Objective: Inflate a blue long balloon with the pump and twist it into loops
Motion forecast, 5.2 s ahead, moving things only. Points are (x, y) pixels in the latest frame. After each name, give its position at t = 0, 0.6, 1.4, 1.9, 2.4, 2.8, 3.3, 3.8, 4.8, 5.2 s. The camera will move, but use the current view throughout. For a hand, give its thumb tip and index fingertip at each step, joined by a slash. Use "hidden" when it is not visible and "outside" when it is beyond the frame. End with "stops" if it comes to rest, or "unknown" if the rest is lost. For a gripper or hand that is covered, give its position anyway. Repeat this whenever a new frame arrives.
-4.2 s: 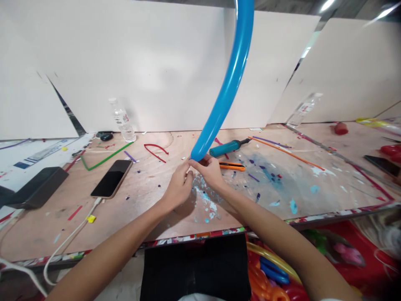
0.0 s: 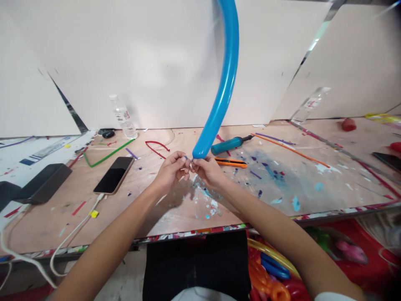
long blue inflated balloon: (228, 75) (231, 81) (258, 81) (266, 86) (278, 85) (296, 91) (304, 108) (303, 121) (182, 80) (149, 85)
left hand: (190, 159)/(185, 159) (187, 165)/(187, 167) (193, 168)/(193, 178) (194, 166)/(188, 177) (194, 165)/(186, 177) (191, 164)/(190, 166) (188, 153)/(184, 145) (183, 152)/(184, 145) (191, 166)/(192, 163) (189, 163)/(189, 162)
right hand: (192, 162)/(196, 163) (188, 161)/(195, 167) (190, 159)/(201, 168) (198, 153)/(209, 159) (193, 160)/(199, 169) (195, 160)/(198, 165) (193, 157)/(195, 166) (192, 156)/(194, 165) (190, 165)/(193, 153) (189, 165)/(186, 161)

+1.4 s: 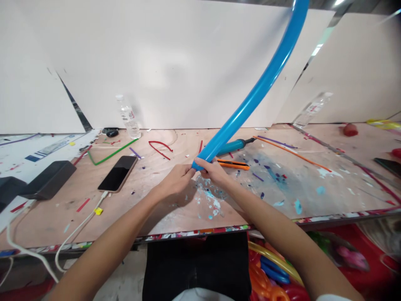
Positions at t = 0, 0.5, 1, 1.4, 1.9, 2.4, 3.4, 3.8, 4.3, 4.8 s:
long blue inflated balloon: (264, 85) (272, 90) (284, 89) (302, 95) (310, 113) (308, 125) (189, 82) (157, 86) (193, 81) (161, 81)
left hand: (197, 169)/(197, 178) (199, 166)/(192, 177) (199, 165)/(190, 177) (196, 165)/(195, 167) (194, 154)/(189, 145) (188, 152)/(189, 146) (195, 166)/(196, 164) (193, 163)/(193, 163) (193, 167)/(196, 162) (193, 156)/(194, 157)
right hand: (195, 159)/(204, 169) (203, 153)/(213, 160) (197, 160)/(203, 169) (200, 161)/(202, 165) (198, 157)/(199, 166) (197, 156)/(198, 166) (194, 165)/(197, 154) (193, 165)/(190, 161) (193, 166)/(190, 167) (200, 158)/(198, 160)

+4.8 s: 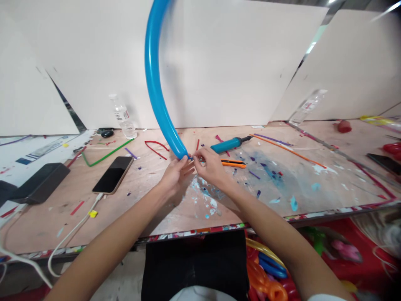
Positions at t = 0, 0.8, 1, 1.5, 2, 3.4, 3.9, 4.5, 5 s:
long blue inflated balloon: (154, 79) (129, 84) (155, 79) (154, 70) (104, 54) (293, 99) (295, 95) (288, 94) (282, 95)
left hand: (189, 156)/(190, 157) (188, 158)/(187, 157) (188, 162)/(189, 159) (188, 162)/(193, 156) (192, 159)/(186, 147) (191, 160)/(185, 152) (189, 160)/(182, 154) (191, 164)/(187, 157) (192, 165)/(187, 159)
right hand: (196, 157)/(194, 159) (190, 163)/(187, 160) (188, 163)/(189, 164) (195, 156)/(195, 160) (192, 154)/(193, 160) (194, 157)/(196, 160) stops

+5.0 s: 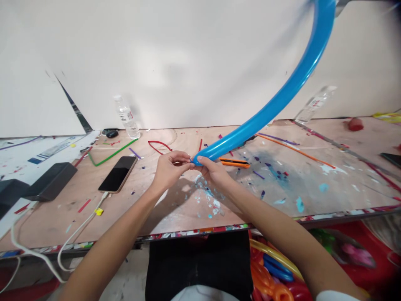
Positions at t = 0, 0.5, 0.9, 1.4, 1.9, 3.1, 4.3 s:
long blue inflated balloon: (287, 94) (297, 97) (298, 122) (295, 121) (293, 119) (293, 89) (122, 84)
left hand: (195, 165)/(190, 159) (190, 160)/(187, 157) (186, 158)/(172, 157) (184, 159)/(167, 160) (185, 162)/(169, 160) (192, 167)/(183, 164) (201, 142)/(202, 143)
right hand: (197, 157)/(199, 158) (198, 156)/(198, 156) (200, 154)/(202, 154) (201, 152)/(204, 153) (198, 157)/(199, 155) (198, 156)/(197, 154) (209, 166)/(213, 159)

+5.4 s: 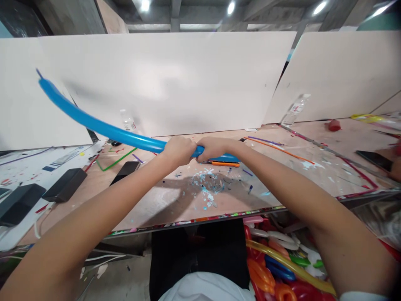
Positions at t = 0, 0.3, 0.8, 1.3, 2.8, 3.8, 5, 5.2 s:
long blue inflated balloon: (128, 139) (150, 160) (152, 141) (150, 120) (140, 55) (185, 146) stops
left hand: (191, 153)/(189, 151) (192, 158)/(187, 160) (188, 140)/(180, 139) (193, 114)/(184, 117) (161, 52)/(143, 10) (162, 119)/(176, 105) (176, 134)/(172, 131) (174, 135)/(173, 130)
right hand: (199, 161)/(201, 159) (191, 153)/(187, 144) (204, 139)/(201, 128) (196, 129)/(198, 107) (182, 45)/outside (185, 146)/(181, 158) (192, 152)/(194, 146) (196, 157)/(196, 153)

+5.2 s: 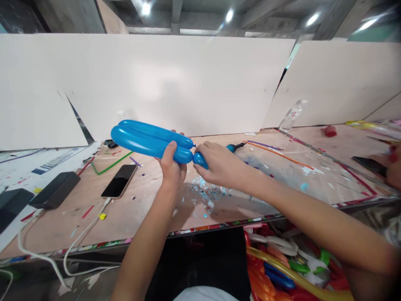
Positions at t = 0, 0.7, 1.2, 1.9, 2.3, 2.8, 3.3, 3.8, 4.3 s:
long blue inflated balloon: (185, 154) (183, 170) (186, 183) (188, 177) (188, 172) (183, 166) (197, 153) (189, 143) (183, 128)
left hand: (175, 140)/(174, 134) (172, 147)/(175, 129) (180, 163)/(186, 142) (198, 173)/(200, 166) (198, 165)/(201, 158) (190, 157)/(190, 156) (186, 135)/(192, 132) (192, 118)/(197, 123) (198, 101)/(184, 97)
right hand: (197, 163)/(197, 158) (182, 170)/(181, 178) (191, 183)/(185, 201) unknown

